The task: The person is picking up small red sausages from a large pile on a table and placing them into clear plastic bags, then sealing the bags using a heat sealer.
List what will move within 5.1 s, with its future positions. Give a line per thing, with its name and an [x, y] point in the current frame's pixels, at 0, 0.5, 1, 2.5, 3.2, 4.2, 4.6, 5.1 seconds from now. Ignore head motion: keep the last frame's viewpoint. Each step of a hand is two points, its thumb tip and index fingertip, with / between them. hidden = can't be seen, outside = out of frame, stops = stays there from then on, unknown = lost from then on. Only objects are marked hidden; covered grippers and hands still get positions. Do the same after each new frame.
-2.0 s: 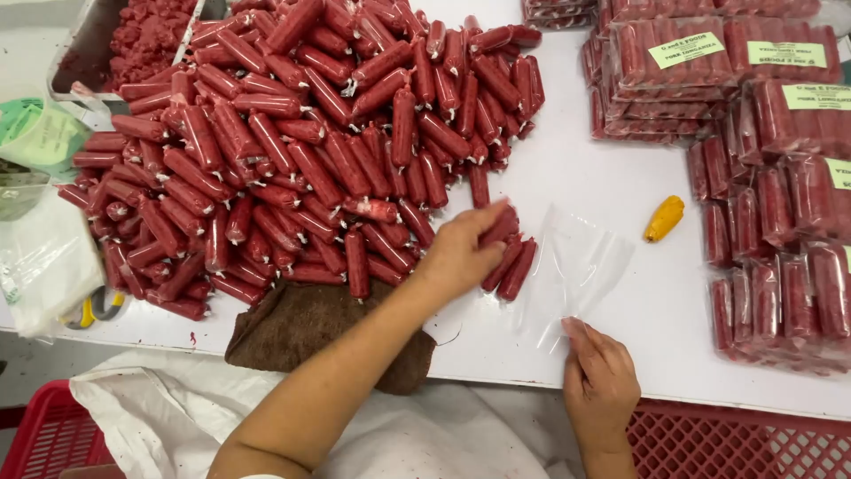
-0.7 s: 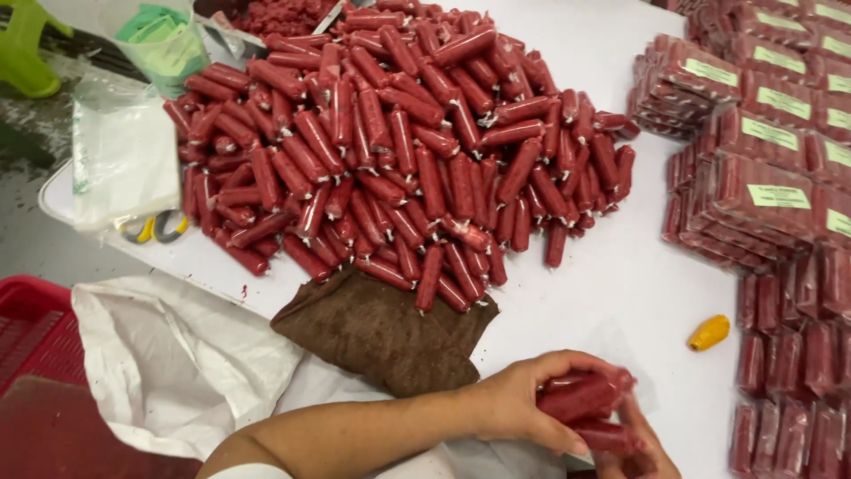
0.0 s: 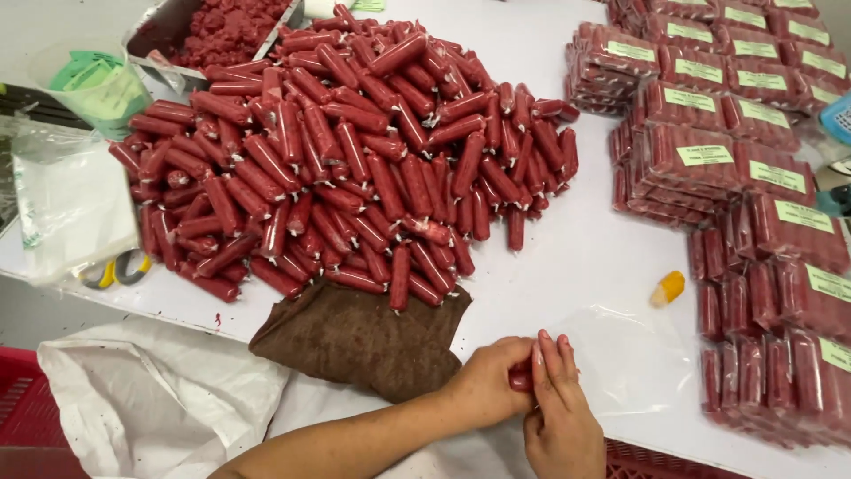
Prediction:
clear plastic bag: [622, 362] [572, 352] [558, 332] [533, 335] [570, 324] [576, 312] [569, 314] [560, 326]
bunch of red sausages: [523, 375] [533, 365] [565, 328] [559, 327] [578, 318] [591, 305] [578, 302] [575, 308]
red sausage: [399, 277] [399, 277] [399, 277] [428, 342] hidden hidden hidden hidden
left hand: [542, 395]/[544, 362] [512, 399]/[558, 336] [560, 308]/[586, 306] [415, 346]/[420, 322] [539, 333]/[541, 331] [513, 355]/[534, 298] [513, 344]/[507, 350] [534, 354]/[555, 317]
right hand: [548, 411]/[537, 345] [529, 398]/[544, 334] [519, 401]/[505, 390] [585, 351]/[601, 317] [620, 324]/[633, 285] [561, 342]/[574, 302] [538, 326]/[543, 304] [577, 395]/[581, 376]

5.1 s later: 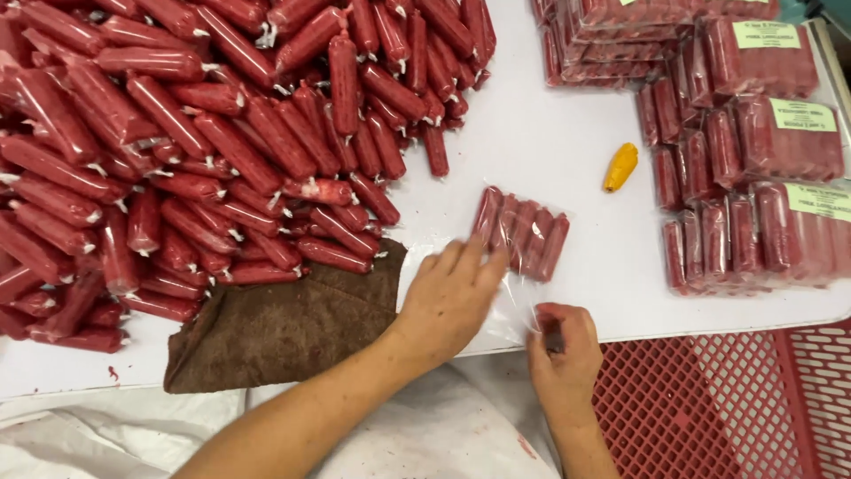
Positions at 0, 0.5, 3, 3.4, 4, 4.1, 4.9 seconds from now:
clear plastic bag: [508, 259] [526, 262] [478, 262] [484, 258] [505, 270] [507, 269] [521, 268]
bunch of red sausages: [520, 234] [533, 245] [501, 257] [506, 255] [534, 270] [539, 268] [551, 266]
green paper label: hidden hidden hidden hidden [461, 267] [491, 262] [541, 265]
left hand: [486, 297]/[499, 254] [513, 263]/[530, 253] unknown
right hand: [540, 329]/[540, 308] [521, 344]/[513, 326] [521, 256]/[525, 223] [520, 263]/[538, 213] [553, 271]/[560, 224] [561, 269]/[564, 222] [547, 277]/[540, 238]

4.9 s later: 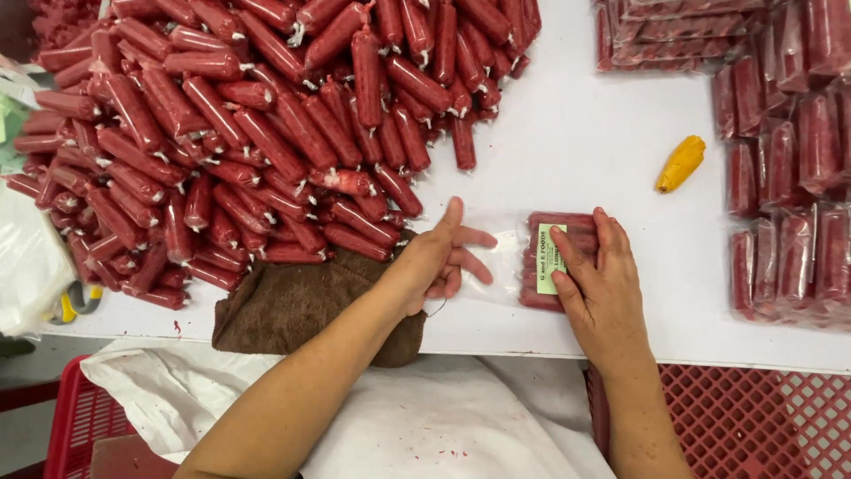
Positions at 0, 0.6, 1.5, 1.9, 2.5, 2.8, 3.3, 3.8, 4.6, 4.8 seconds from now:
clear plastic bag: [529, 259] [514, 266] [503, 265] [508, 264] [522, 281] [561, 327] [538, 294] [541, 330] [548, 302] [555, 302]
bunch of red sausages: [561, 261] [554, 266] [548, 266] [557, 270] [496, 273] [557, 321] [539, 322] [541, 330] [550, 310] [557, 310]
small yellow tool: [679, 162] [679, 162] [679, 162] [679, 162] [679, 162] [679, 162] [679, 162] [679, 162] [786, 97] outside
left hand: [464, 205]/[493, 240] [442, 269]/[440, 260] [435, 231]/[457, 205] [337, 277]/[355, 252] [496, 339]/[479, 224] [504, 341]/[504, 324] [501, 309]/[474, 244] [508, 336]/[549, 308] [834, 116]/[806, 92] outside
right hand: [556, 272]/[552, 229] [557, 260]/[552, 225] [517, 194]/[510, 184] [502, 212]/[499, 208] [586, 292]/[589, 299] [613, 336]/[622, 334] [604, 307]/[718, 254] [554, 343]/[596, 281] [574, 318]/[574, 281] [578, 320]/[580, 280]

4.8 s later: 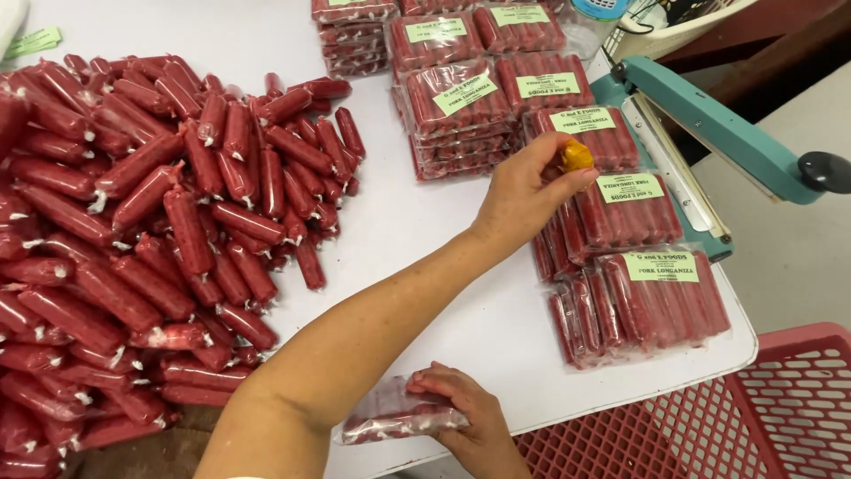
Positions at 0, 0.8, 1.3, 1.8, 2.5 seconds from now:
clear plastic bag: [396, 412] [400, 411] [436, 317] [440, 296] [437, 290]
bunch of red sausages: [399, 420] [402, 418] [435, 320] [440, 299] [437, 293]
green paper label: hidden hidden [445, 300] [450, 278] [447, 276]
small yellow tool: [574, 156] [590, 164] [347, 288] [623, 286] [536, 325]
left hand: [593, 175]/[584, 156] [603, 186]/[596, 165] [363, 306]/[351, 270] [640, 306]/[634, 264] [558, 353]/[551, 299]
right hand: [419, 425]/[416, 382] [428, 421]/[416, 391] [423, 343]/[448, 278] [406, 333]/[420, 282] [410, 344]/[419, 290]

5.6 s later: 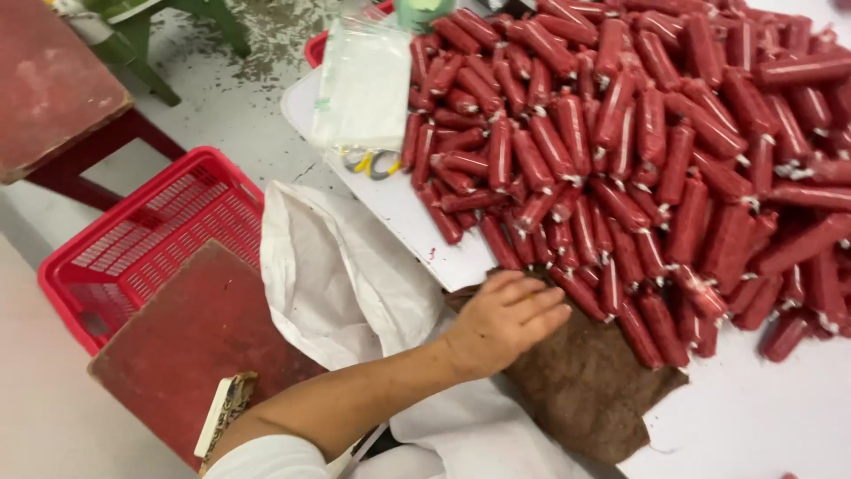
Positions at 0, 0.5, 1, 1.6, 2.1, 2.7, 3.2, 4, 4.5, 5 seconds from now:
clear plastic bag: hidden hidden [374, 78] outside outside outside outside outside outside outside
left hand: [557, 324]/[569, 313] [384, 164]/[386, 134] [370, 142]/[361, 144] outside outside outside outside outside outside [804, 417]/[846, 387]

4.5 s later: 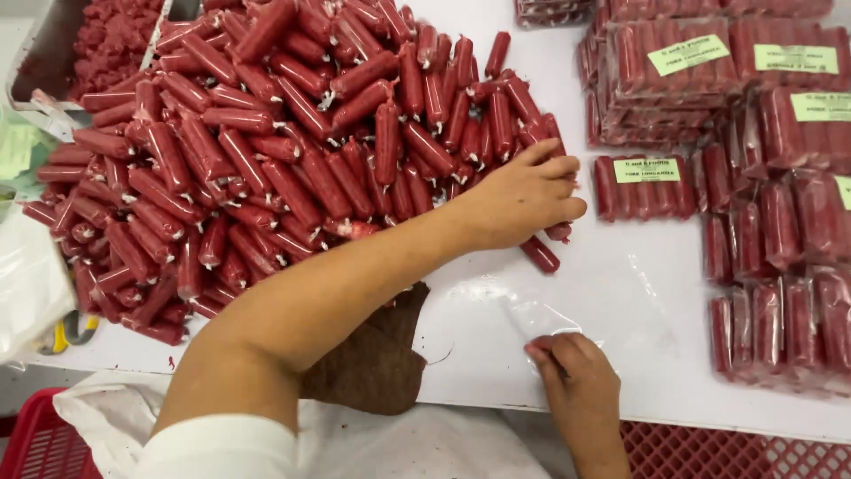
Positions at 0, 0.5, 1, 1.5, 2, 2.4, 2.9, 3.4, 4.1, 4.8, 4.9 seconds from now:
clear plastic bag: [578, 303] [591, 308] [590, 310] [595, 311] [596, 309] [597, 309] [597, 315] [594, 320] stops
red sausage: hidden [470, 271] [470, 274] [474, 238] [481, 292] [480, 307] stops
red sausage: hidden [454, 290] [454, 290] [454, 290] [484, 311] [486, 330] stops
red sausage: hidden hidden hidden hidden hidden [407, 138] [455, 224] [462, 298] stops
red sausage: [555, 144] [568, 208] stops
left hand: [543, 215]/[568, 216] [447, 271]/[450, 229] [453, 269]/[478, 266] [465, 252]/[503, 233] [464, 317]/[499, 287] [448, 179]/[453, 178] [458, 235]/[465, 217] [442, 298]/[453, 289] [494, 357]/[521, 320] [413, 255]/[425, 252] [417, 256]/[435, 245]
right hand: [532, 351]/[536, 348] [551, 359]/[531, 341] [543, 361]/[527, 336] [541, 355]/[529, 336] [540, 354]/[528, 334] [543, 355]/[533, 336] [544, 353]/[536, 334] [542, 352]/[533, 335] [542, 350]/[534, 336] [546, 356]/[538, 342] [546, 357]/[537, 343]

